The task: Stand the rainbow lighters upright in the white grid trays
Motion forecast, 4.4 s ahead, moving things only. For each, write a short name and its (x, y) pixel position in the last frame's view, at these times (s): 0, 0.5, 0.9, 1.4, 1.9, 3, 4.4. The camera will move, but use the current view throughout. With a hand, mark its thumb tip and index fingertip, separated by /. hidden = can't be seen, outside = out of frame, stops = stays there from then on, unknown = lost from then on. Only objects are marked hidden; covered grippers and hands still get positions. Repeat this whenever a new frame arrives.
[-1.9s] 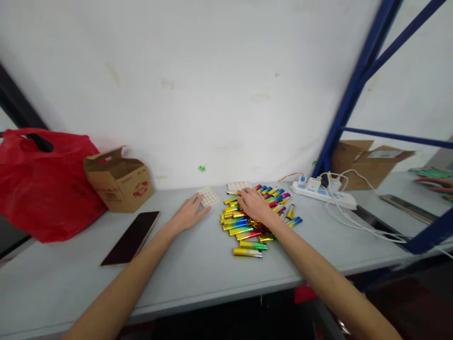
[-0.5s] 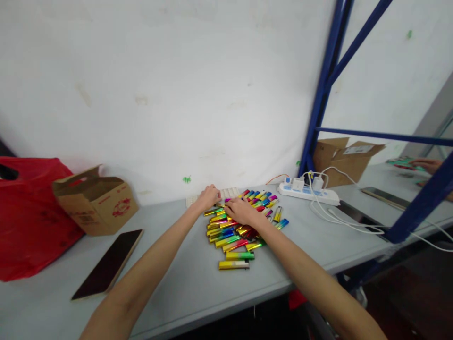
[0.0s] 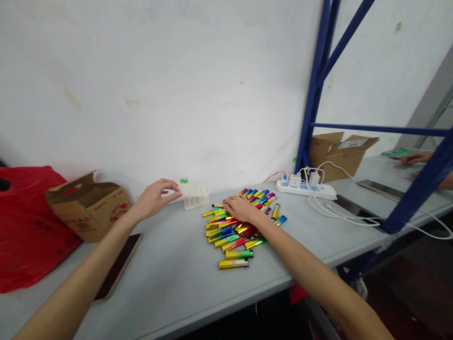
white grid tray: (193, 191) (187, 236) (194, 231) (195, 231) (200, 232) stops
left hand: (183, 193)/(180, 194) (175, 252)/(172, 251) (187, 245)/(190, 224) (185, 248)/(186, 227) (193, 249)/(192, 229) (197, 248)/(196, 227) (193, 250)/(192, 229)
right hand: (223, 205)/(224, 207) (236, 203)/(228, 200) (242, 200)/(235, 198) (238, 202)/(238, 201) (225, 193)/(224, 193) unknown

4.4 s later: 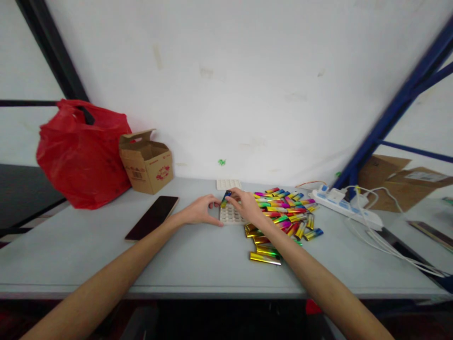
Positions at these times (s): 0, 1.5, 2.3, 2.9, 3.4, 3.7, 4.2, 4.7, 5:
silver and gold lighter: (265, 259) (270, 186) (252, 205) (240, 205) (230, 205) (227, 205) stops
right hand: (226, 199)/(225, 197) (275, 183)/(272, 185) (248, 193)/(254, 211) (238, 203)/(236, 207) (232, 203)/(231, 201) (227, 204)/(226, 203) (226, 203)/(228, 194) (230, 204)/(230, 202) (267, 199)/(264, 201)

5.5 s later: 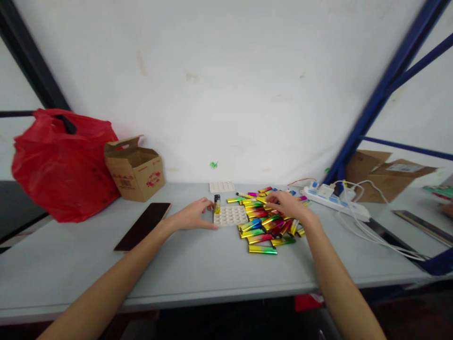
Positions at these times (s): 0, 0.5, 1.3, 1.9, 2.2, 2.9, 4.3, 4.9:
silver and gold lighter: (270, 203) (256, 194) (247, 204) (228, 211) (220, 211) stops
right hand: (267, 205)/(266, 204) (258, 185)/(254, 189) (241, 200)/(247, 211) (229, 207)/(233, 214) (223, 211)/(225, 215) (244, 200)/(242, 202) (237, 196)/(237, 206) (233, 201)/(241, 211)

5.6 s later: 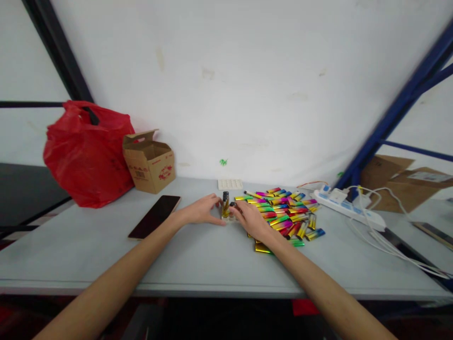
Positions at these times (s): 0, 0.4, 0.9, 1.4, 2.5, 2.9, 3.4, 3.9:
green and gold lighter: hidden hidden hidden (272, 205) (253, 202) (251, 201) (231, 209) (228, 213)
right hand: (230, 208)/(234, 213) (226, 210)/(230, 210) (263, 204)/(262, 203) (266, 206)/(265, 204) (242, 200)/(251, 212) (242, 198)/(247, 207) (233, 206)/(241, 215) (226, 212)/(232, 216)

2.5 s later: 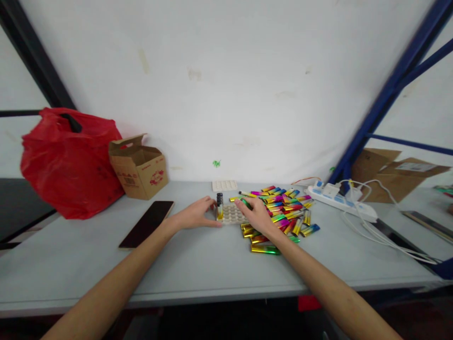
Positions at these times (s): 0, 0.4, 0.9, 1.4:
green and gold lighter: (246, 203) (245, 202) (225, 212) (223, 215)
right hand: (236, 201)/(246, 213) (235, 200)/(241, 208) (227, 208)/(236, 216) (220, 215)/(227, 218)

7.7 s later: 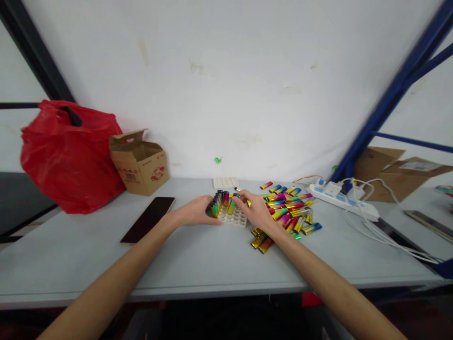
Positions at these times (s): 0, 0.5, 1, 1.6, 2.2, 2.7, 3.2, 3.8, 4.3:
pink and gold lighter: hidden hidden hidden (255, 198) (259, 190) (252, 199) (254, 196) (246, 197) (230, 205)
right hand: (233, 198)/(235, 201) (225, 201)/(230, 199) (251, 192)/(249, 193) (252, 197)/(251, 198) (257, 182)/(255, 187) (250, 185)/(249, 192) (243, 190)/(252, 201) (240, 194)/(242, 202) (229, 203)/(230, 204)

